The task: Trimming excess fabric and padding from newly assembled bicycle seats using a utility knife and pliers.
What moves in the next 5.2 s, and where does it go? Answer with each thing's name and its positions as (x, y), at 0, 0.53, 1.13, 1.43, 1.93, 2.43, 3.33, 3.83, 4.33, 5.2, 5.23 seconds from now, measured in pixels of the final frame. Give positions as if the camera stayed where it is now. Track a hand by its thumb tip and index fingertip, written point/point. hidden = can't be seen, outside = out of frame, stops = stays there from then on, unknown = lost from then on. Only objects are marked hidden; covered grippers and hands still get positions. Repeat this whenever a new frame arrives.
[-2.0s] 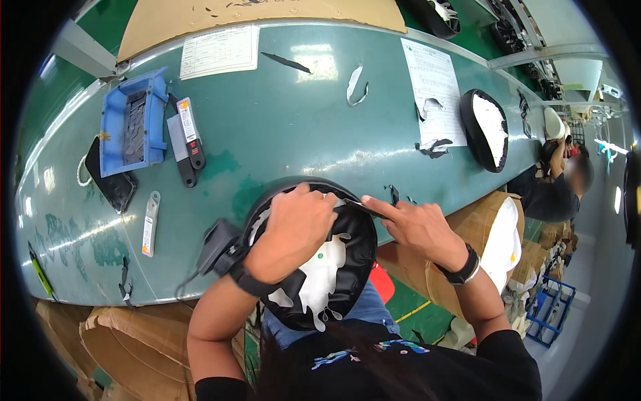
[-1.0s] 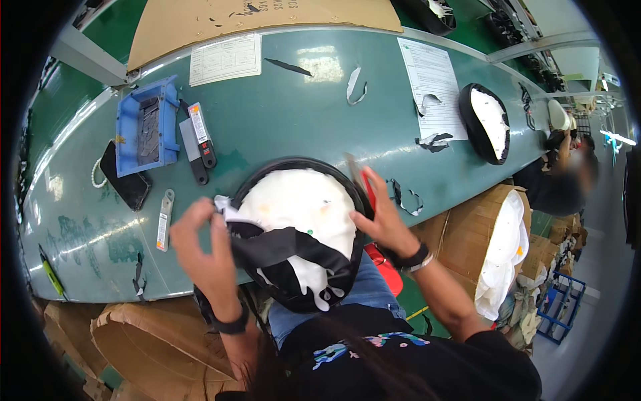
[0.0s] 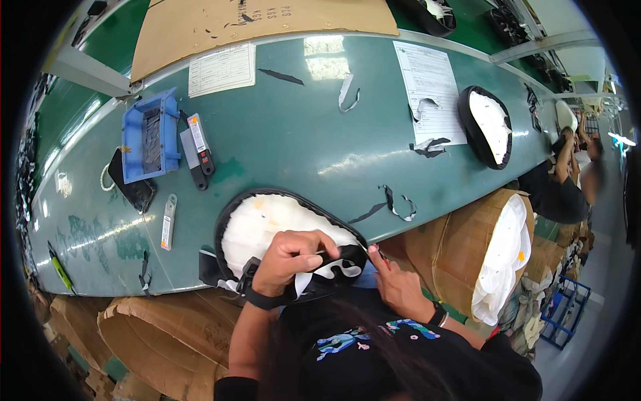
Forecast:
red utility knife: (377, 255) (362, 221) (352, 180) (357, 193) (349, 276) (412, 93) (450, 109) (326, 195) (354, 236) (375, 242) (375, 243)
black bicycle seat with white base: (285, 244) (276, 223) (303, 239) (300, 234) (281, 228) (207, 279) hidden hidden hidden hidden hidden
black bicycle seat with white base: (426, 15) (426, 15) (426, 15) (426, 15) (426, 15) (426, 15) (394, 103) (311, 266) (303, 266) (306, 261) (306, 261)
black fabric strip with white backing: (325, 263) (313, 238) (320, 256) (315, 240) (172, 261) hidden hidden hidden hidden hidden hidden
left hand: (323, 263)/(303, 268) (336, 198)/(320, 203) (310, 197)/(306, 194) (318, 180)/(297, 190) (142, 234)/(154, 230) (201, 304)/(207, 297) (271, 262)/(266, 250) (298, 266)/(280, 260) (328, 241)/(320, 253) (339, 245)/(336, 240) (338, 246)/(335, 241)
right hand: (376, 276)/(371, 248) (364, 241)/(366, 207) (370, 188)/(346, 169) (373, 217)/(354, 188) (359, 289)/(363, 259) (389, 110)/(394, 96) (439, 123)/(437, 121) (322, 217)/(319, 190) (372, 254)/(347, 232) (387, 257)/(377, 231) (387, 256)/(377, 230)

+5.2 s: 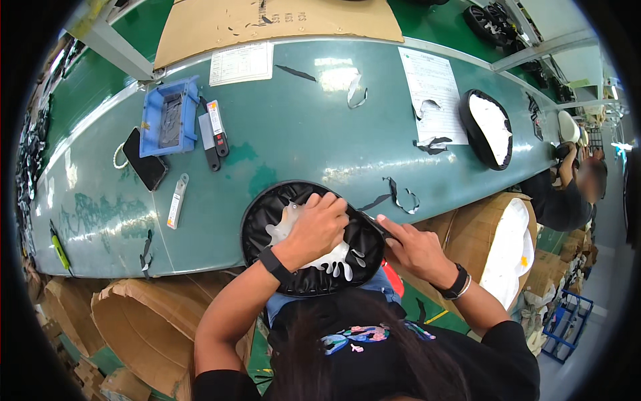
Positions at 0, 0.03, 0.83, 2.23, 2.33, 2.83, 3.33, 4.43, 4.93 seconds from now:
red utility knife: (379, 228) (378, 228) (382, 229) (362, 176) (356, 174) (371, 206) (362, 210) (292, 164) (369, 200)
black bicycle seat with white base: (311, 239) (310, 239) (303, 235) (313, 215) (312, 214) (301, 167) (301, 196) (290, 222) (297, 219)
black fabric strip with white backing: hidden hidden hidden (320, 189) (332, 189) (296, 173) (323, 187) (241, 269) (263, 255)
left hand: (343, 231)/(341, 224) (342, 231)/(340, 225) (355, 251)/(339, 244) (306, 193)/(294, 195) (320, 192)/(310, 194) (288, 165)/(273, 174) (332, 181)/(315, 179) (319, 217)/(311, 209) (338, 212)/(324, 221)
right hand: (390, 243)/(380, 215) (390, 242)/(380, 215) (393, 244)/(375, 223) (384, 188)/(359, 171) (380, 184)/(354, 168) (381, 228)/(371, 194) (374, 234)/(368, 199) (304, 192)/(287, 154) (382, 214)/(355, 194)

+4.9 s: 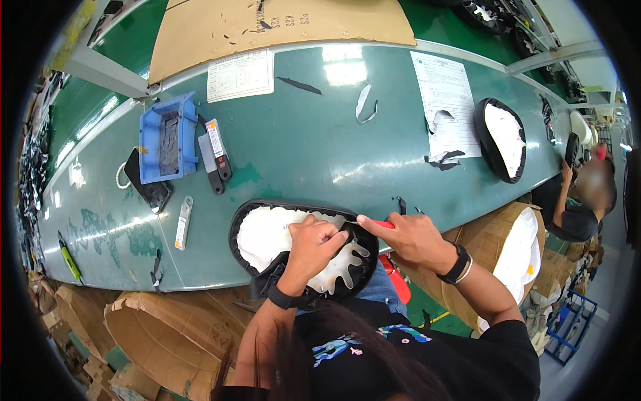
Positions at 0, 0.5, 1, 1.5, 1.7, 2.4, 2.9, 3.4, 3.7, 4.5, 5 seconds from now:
red utility knife: (377, 224) (370, 222) (368, 255) (361, 204) (357, 204) (373, 211) (381, 228) (378, 217) (361, 200) (373, 206) (375, 210)
black bicycle seat with white base: (302, 251) (295, 242) (294, 232) (326, 262) (327, 262) (324, 248) (319, 247) (317, 244) (320, 243) (319, 236) (312, 229)
black fabric strip with white backing: (270, 279) (258, 255) (318, 212) (324, 230) (339, 222) (338, 214) (319, 196) (344, 203) (345, 204) (331, 189) (292, 187)
left hand: (345, 236)/(331, 244) (336, 228)/(330, 227) (313, 194)/(292, 202) (290, 243)/(280, 253) (326, 222)/(316, 224) (330, 212)/(318, 208) (302, 196)/(281, 202) (344, 207)/(335, 198) (341, 208)/(331, 201) (321, 191)/(301, 205) (266, 175)/(257, 190)
right hand: (389, 236)/(362, 219) (383, 243)/(373, 215) (368, 272)/(376, 239) (389, 209)/(356, 196) (383, 206)/(346, 200) (398, 229)/(377, 200) (390, 253)/(381, 217) (388, 236)/(381, 199) (379, 221)/(361, 187) (386, 227)/(379, 190) (391, 237)/(375, 200)

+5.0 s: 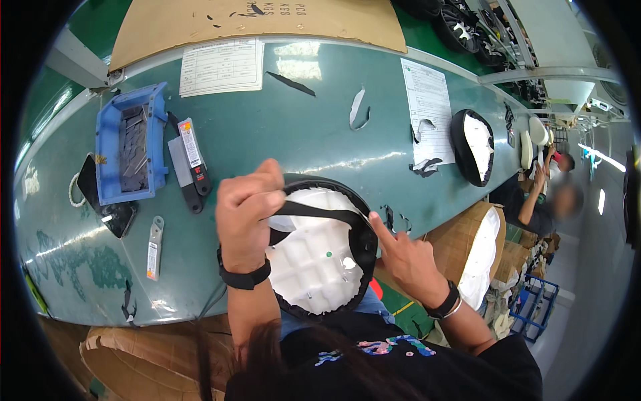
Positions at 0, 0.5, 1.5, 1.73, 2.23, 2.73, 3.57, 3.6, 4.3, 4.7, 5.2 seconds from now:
red utility knife: (373, 223) (393, 262) (429, 21) (435, 26) (474, 65) (470, 99) (373, 227) (374, 228) (373, 231) (388, 237) (384, 248)
black bicycle seat with white base: (314, 249) (147, 361) stops
black bicycle seat with white base: (457, 28) (457, 28) (457, 28) (457, 28) (457, 28) (451, 50) (318, 288) (319, 289) (324, 284) (338, 291) (340, 286)
black fabric strip with white backing: (311, 211) (272, 316) hidden hidden hidden hidden hidden hidden hidden hidden hidden
left hand: (280, 198)/(262, 214) (185, 347)/(168, 322) (230, 321)/(236, 318) (265, 312)/(268, 311) (319, 190)/(313, 187) (316, 210)/(308, 201) (317, 244)/(314, 232) (317, 245)/(314, 235) (334, 253)/(331, 246) (353, 263)/(329, 267) (345, 243)/(339, 243)
right hand: (388, 248)/(375, 213) (371, 279)/(388, 244) (418, 9)/(417, 16) (416, 11)/(417, 17) (458, 53)/(458, 59) (457, 97)/(458, 90) (367, 246)/(363, 222) (370, 248)/(368, 222) (388, 239)/(364, 228) (398, 247)/(378, 230) (388, 263)/(388, 237)

